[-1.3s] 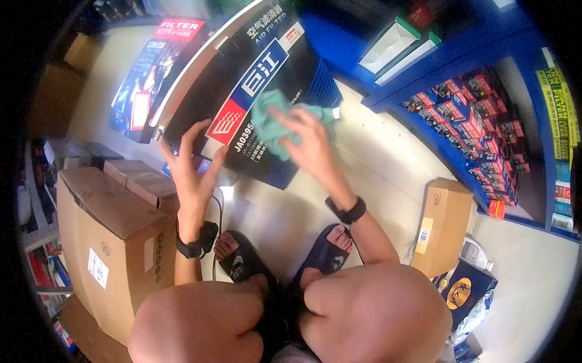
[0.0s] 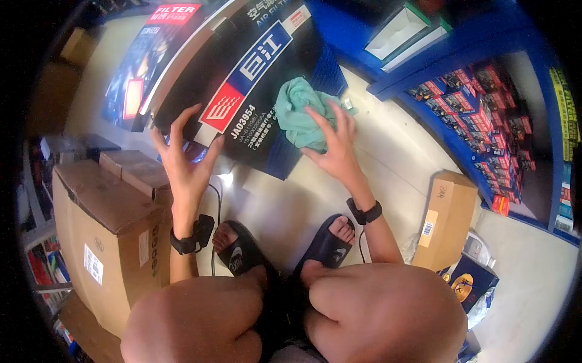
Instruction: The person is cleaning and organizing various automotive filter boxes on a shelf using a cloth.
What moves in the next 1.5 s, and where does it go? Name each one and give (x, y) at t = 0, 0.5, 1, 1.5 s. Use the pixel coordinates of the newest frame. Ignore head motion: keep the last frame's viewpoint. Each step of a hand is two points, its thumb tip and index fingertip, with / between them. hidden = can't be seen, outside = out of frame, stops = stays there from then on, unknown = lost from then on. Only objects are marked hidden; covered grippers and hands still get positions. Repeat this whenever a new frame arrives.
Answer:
green cleaning cloth: (303, 113) (276, 129) (317, 77) (268, 136)
left hand: (216, 137)/(195, 107) (221, 139)/(198, 106) (220, 134)/(197, 97) (223, 131)/(197, 94)
right hand: (306, 146)/(308, 107) (299, 155)/(294, 131) (318, 95)/(329, 73) (282, 159)/(291, 130)

